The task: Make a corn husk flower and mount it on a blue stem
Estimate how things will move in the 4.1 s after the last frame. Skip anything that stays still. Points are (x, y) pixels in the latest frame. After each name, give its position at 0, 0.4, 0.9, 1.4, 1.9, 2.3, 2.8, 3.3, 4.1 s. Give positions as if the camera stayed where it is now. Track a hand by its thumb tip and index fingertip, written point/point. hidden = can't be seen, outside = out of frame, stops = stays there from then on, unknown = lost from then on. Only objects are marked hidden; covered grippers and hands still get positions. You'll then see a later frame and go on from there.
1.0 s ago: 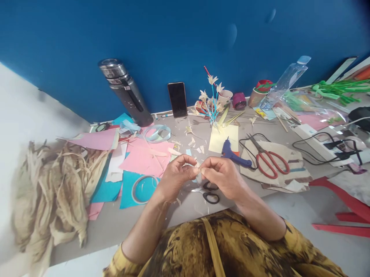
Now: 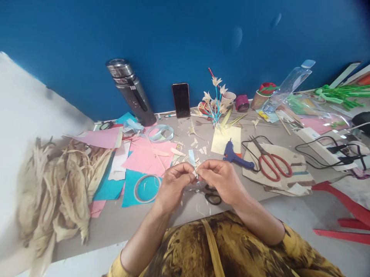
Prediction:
small piece of double-sided tape: (195, 172) (196, 173) (199, 170) (201, 168) (197, 170) (206, 176) (206, 185) (208, 189) (201, 180)
white tape backing strip: (195, 173) (195, 173) (195, 174) (179, 171) hidden hidden hidden hidden hidden
left hand: (195, 177)/(195, 180) (194, 175)/(195, 179) (191, 175)/(190, 184) (174, 172)/(173, 183) (184, 169)/(190, 162) (203, 181)/(207, 166) (201, 180)/(200, 175) (207, 186)/(201, 176) (198, 176)/(191, 170)
right hand: (198, 173)/(197, 177) (201, 169)/(197, 174) (202, 168)/(204, 177) (211, 166)/(213, 172) (213, 175)/(212, 179) (208, 180)/(207, 183) (209, 186)/(209, 188) (210, 190)/(211, 194) (206, 181)/(208, 186)

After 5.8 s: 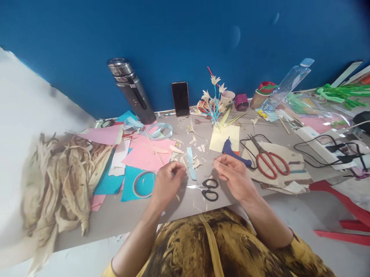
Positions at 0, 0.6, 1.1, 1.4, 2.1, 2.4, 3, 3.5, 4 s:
corn husk flower: (197, 163) (197, 163) (200, 161) (199, 160) (191, 152) (188, 152) (189, 154) (193, 154) (193, 153)
small piece of double-sided tape: (212, 165) (220, 164) hidden hidden hidden hidden (202, 162) stops
left hand: (184, 169)/(185, 172) (191, 168)/(192, 169) (191, 167)/(193, 170) (187, 162)/(187, 163) (197, 161)/(191, 164) (194, 160)/(189, 163) (194, 164)/(191, 162) (195, 164)/(191, 164) (195, 161)/(191, 163)
right hand: (214, 164)/(216, 167) (223, 162)/(224, 164) (208, 163)/(210, 155) (208, 160)/(212, 153) (198, 164)/(203, 152) (198, 163)/(203, 152) (204, 160)/(204, 165) stops

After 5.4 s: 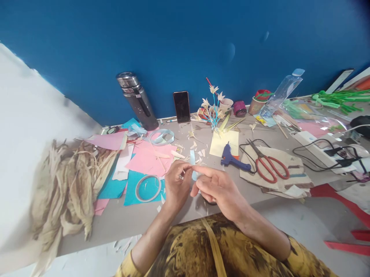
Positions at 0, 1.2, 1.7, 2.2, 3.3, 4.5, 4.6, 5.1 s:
corn husk flower: hidden (200, 159) (201, 158) (204, 157) (215, 158) (214, 163) (216, 162) (214, 157)
left hand: (190, 169)/(194, 171) (196, 166)/(194, 169) (198, 165)/(194, 166) (202, 166)/(200, 168) (211, 177)/(209, 166) (210, 164)/(205, 166) (211, 164)/(203, 162) (204, 163)/(203, 163)
right hand: (196, 182)/(188, 166) (199, 170)/(203, 155) (199, 168)/(203, 159) (203, 164)/(208, 154) (213, 163)/(219, 154) (211, 166)/(215, 157) (212, 165)/(215, 156) (214, 165)/(219, 149)

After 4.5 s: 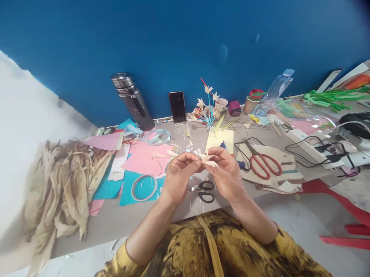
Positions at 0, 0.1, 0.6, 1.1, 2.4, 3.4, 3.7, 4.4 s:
corn husk flower: (208, 160) (209, 160) (207, 155) (210, 158) (215, 160) (210, 158) (213, 159) (216, 162)
left hand: (203, 161)/(198, 163) (204, 161)/(197, 160) (198, 161)/(196, 160) (208, 165)/(203, 167) (210, 170)/(211, 165) (208, 166)/(197, 164) (213, 170)/(203, 165) (212, 170)/(208, 169)
right hand: (204, 163)/(209, 155) (205, 162)/(209, 154) (207, 162)/(213, 147) (209, 161)/(215, 150) (214, 164)/(217, 150) (208, 174)/(214, 149) (213, 163)/(217, 151) (215, 168)/(221, 154)

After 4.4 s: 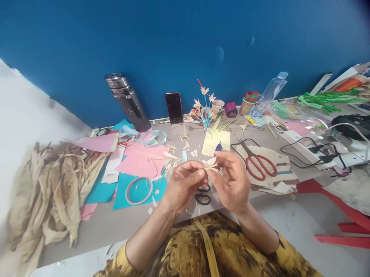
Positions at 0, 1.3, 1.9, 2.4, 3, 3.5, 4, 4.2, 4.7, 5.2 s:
corn husk flower: (211, 165) (184, 151) (178, 148) (189, 151) (192, 152) (194, 157) (188, 158) (190, 157) (174, 143) (159, 138)
left hand: (207, 172)/(204, 171) (185, 154)/(183, 161) (178, 149)/(179, 162) (181, 148)/(186, 166) (187, 155)/(194, 169) (193, 164)/(191, 168) (186, 160)/(188, 161) (187, 161)/(188, 161) (180, 149)/(172, 146) (165, 145)/(159, 144)
right hand: (210, 170)/(216, 156) (198, 161)/(199, 152) (188, 160)/(191, 148) (190, 156)/(194, 145) (195, 156)/(199, 145) (200, 158)/(200, 148) (207, 186)/(204, 187) (204, 190)/(200, 192) stops

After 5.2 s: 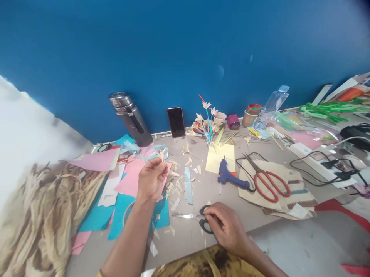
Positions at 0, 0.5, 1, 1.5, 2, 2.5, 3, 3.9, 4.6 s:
corn husk flower: (161, 156) (171, 161) (175, 163) (175, 163) (176, 163) (176, 165) (173, 163) (174, 164) (165, 163)
corn husk flower: (247, 140) (247, 140) (247, 140) (247, 140) (238, 141) (225, 142) (213, 143) (189, 143) (178, 141)
left hand: (167, 164)/(161, 162) (174, 167)/(167, 166) (181, 169)/(176, 171) (182, 170)/(177, 172) (184, 171)/(177, 172) (184, 171)/(177, 175) (179, 169)/(173, 172) (179, 169)/(173, 173) (175, 166)/(170, 169)
right hand: (210, 215)/(206, 219) (211, 214)/(208, 218) (211, 212)/(209, 218) (257, 171)/(255, 179) unknown

